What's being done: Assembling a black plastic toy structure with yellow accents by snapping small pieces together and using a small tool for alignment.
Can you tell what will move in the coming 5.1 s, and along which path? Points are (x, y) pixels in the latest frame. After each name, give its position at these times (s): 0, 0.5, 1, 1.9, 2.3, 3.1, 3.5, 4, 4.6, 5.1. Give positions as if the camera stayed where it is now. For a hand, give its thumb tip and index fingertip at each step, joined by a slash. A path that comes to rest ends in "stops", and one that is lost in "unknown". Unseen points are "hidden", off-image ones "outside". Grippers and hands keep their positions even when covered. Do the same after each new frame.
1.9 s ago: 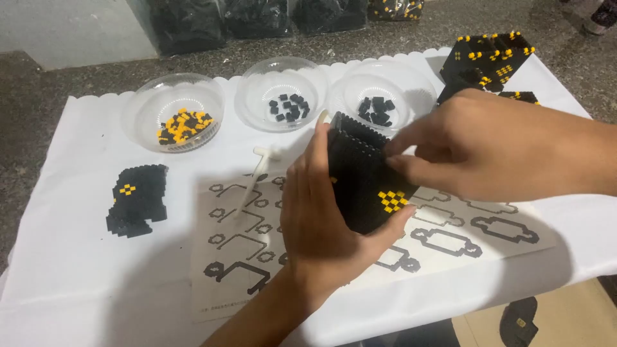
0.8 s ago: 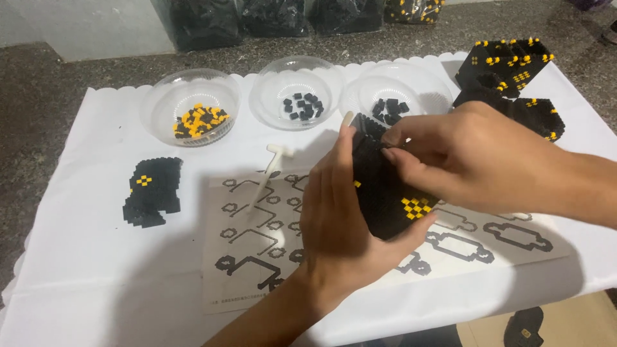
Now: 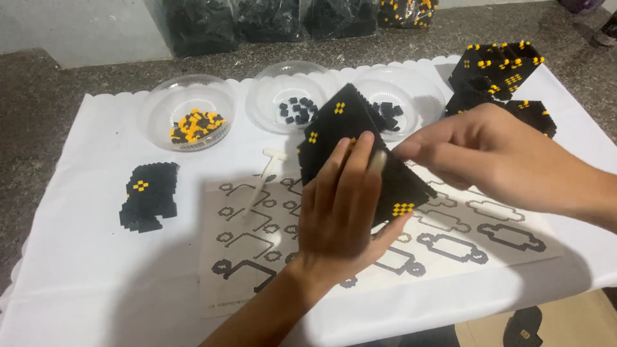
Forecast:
large black block structure with yellow accents: (359, 154) (343, 136) (343, 135) (348, 139) (354, 142) (355, 172) (368, 183) stops
left hand: (410, 196)/(380, 157) (396, 183)/(397, 180) (395, 192)/(400, 187) (412, 195)/(391, 191) (408, 217)/(403, 207) (407, 203)/(308, 107) (413, 225)/(329, 110) (425, 219)/(323, 127) (417, 218)/(321, 136) (425, 213)/(321, 135)
right hand: (410, 151)/(456, 187) (399, 161)/(405, 194) (406, 171)/(399, 182) (400, 171)/(399, 193) (415, 160)/(401, 194) (397, 167)/(401, 201) (412, 191)/(422, 221) (425, 200)/(445, 223) (430, 204)/(406, 190) (420, 195)/(418, 216)

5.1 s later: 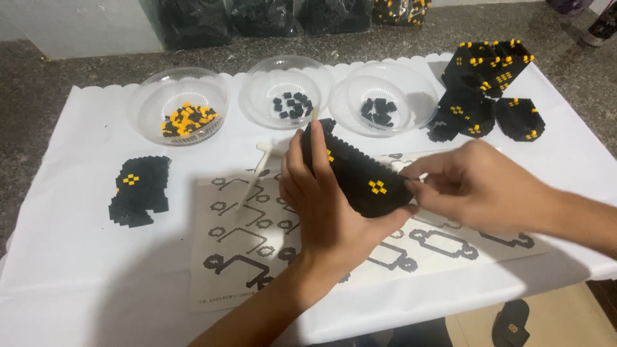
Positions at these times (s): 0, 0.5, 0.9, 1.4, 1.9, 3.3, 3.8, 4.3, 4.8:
left hand: (416, 206)/(314, 127) (412, 210)/(314, 127) (416, 207)/(313, 128) (412, 205)/(311, 129) (409, 199)/(312, 131) (407, 197)/(314, 131) (416, 213)/(316, 129) (416, 203)/(315, 130) (414, 211)/(314, 130)
right hand: (411, 189)/(409, 209) (411, 184)/(399, 205) (411, 181)/(427, 212) (406, 184)/(401, 195) (403, 183)/(400, 194) (397, 183)/(419, 194) (391, 174)/(398, 191) (398, 183)/(420, 197) (389, 174)/(386, 183)

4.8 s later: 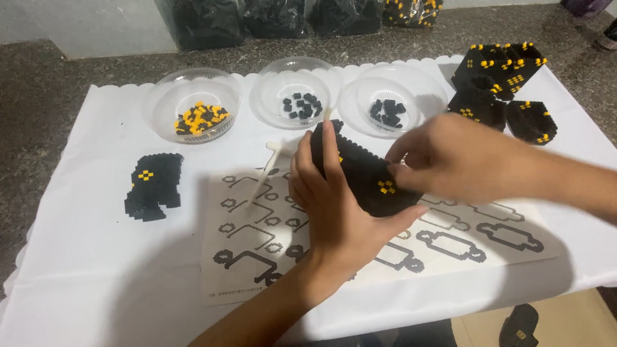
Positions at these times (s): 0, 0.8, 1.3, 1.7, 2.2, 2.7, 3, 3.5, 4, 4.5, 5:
large black block structure with yellow accents: (366, 175) (368, 176) (368, 176) (367, 176) (360, 175) (366, 177) (361, 176) (362, 177) (366, 177) (379, 187) (371, 192)
left hand: (422, 210)/(325, 128) (422, 209)/(325, 126) (422, 211)/(327, 128) (422, 210)/(328, 126) (423, 208)/(325, 126) (421, 210)/(326, 127) (421, 209)/(326, 127) (424, 211)/(322, 127) (422, 212)/(316, 130) (428, 221)/(327, 142) (424, 219)/(325, 141)
right hand: (397, 173)/(395, 182) (389, 166)/(391, 181) (390, 161)/(405, 187) (379, 158)/(386, 179) (381, 169)/(409, 179) (383, 162)/(385, 174) (384, 170)/(408, 180) (377, 164)/(403, 178) (387, 158)/(382, 171) (338, 135)/(351, 160) (337, 134)/(344, 155)

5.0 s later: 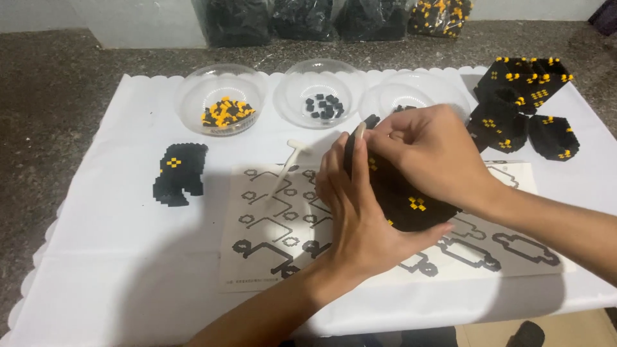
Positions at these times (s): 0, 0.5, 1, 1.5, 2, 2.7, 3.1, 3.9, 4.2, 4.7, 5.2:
large black block structure with yellow accents: (397, 193) (389, 172) (390, 176) (388, 177) (389, 177) (390, 179) (387, 175) (390, 171) (392, 170) (389, 179) (24, 166)
U-shaped black block strip: hidden hidden hidden hidden hidden hidden hidden (406, 143) (451, 91) (481, 72) (422, 87)
left hand: (448, 223)/(359, 140) (425, 225)/(340, 121) (411, 224)/(338, 113) (408, 227)/(340, 116) (405, 226)/(342, 114) (405, 228)/(345, 117) (406, 224)/(342, 115) (404, 222)/(344, 106) (383, 222)/(382, 134) (383, 246)/(368, 161) (38, 232)/outside
right hand: (368, 135)/(373, 155) (395, 127)/(384, 112) (378, 121)/(375, 118) (382, 116)/(376, 116) (385, 122)/(393, 115) (377, 144)/(389, 118) (379, 130)/(384, 115) (410, 103)/(404, 100) (475, 89)/(488, 97) (526, 96)/(510, 110) (453, 118)/(447, 128)

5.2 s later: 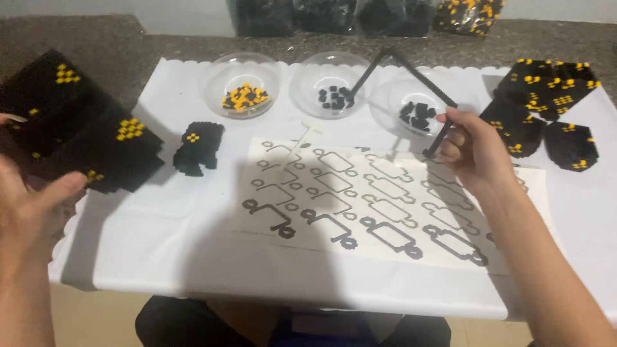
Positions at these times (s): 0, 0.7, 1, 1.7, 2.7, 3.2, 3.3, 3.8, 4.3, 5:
large black block structure with yellow accents: (75, 123) (114, 164) (120, 161) stops
U-shaped black block strip: (422, 79) (394, 109) (402, 99) (413, 70) (372, 96) (366, 122) (375, 128) (379, 185) (380, 190) (357, 184)
left hand: (82, 176)/(31, 115) (124, 203)/(67, 164) (47, 219)/(48, 208) (391, 151)/(383, 151) (304, 82)/(300, 74) (304, 84)/(306, 79) (318, 91)/(321, 85) (355, 114)/(361, 108) stops
right hand: (450, 110)/(443, 120) (415, 141)/(407, 148) (419, 138)/(411, 143) (401, 119)/(393, 122) (377, 140)/(362, 142) (354, 160)/(344, 156) (359, 152)/(345, 152) (381, 138)/(364, 140) (392, 132)/(375, 131) (386, 141)/(378, 128)

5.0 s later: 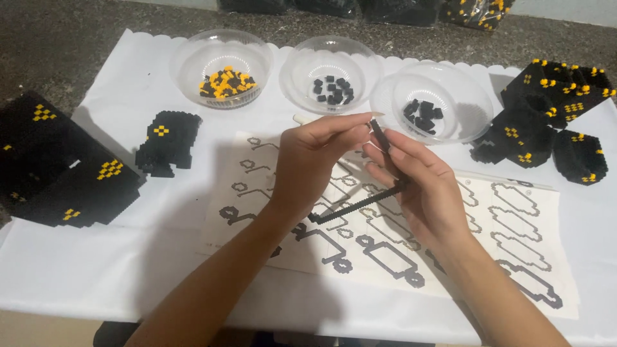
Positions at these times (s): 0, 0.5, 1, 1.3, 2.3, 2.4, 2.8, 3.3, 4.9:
U-shaped black block strip: (359, 205) (356, 206) (355, 207) (354, 208) (353, 214) (353, 214) (343, 215) (359, 227) (355, 243)
left hand: (362, 124)/(367, 113) (363, 130)/(363, 115) (362, 131)/(361, 119) (363, 132)/(364, 118) (365, 134)/(365, 124) (366, 135)/(366, 122) (360, 128)/(362, 119) (340, 117)/(344, 105) (345, 175)/(360, 153)
right hand: (396, 155)/(385, 135) (393, 155)/(388, 128) (391, 159)/(384, 131) (391, 159)/(383, 132) (387, 165)/(380, 135) (387, 164)/(381, 134) (383, 165)/(377, 140) (381, 165)/(369, 153) outside

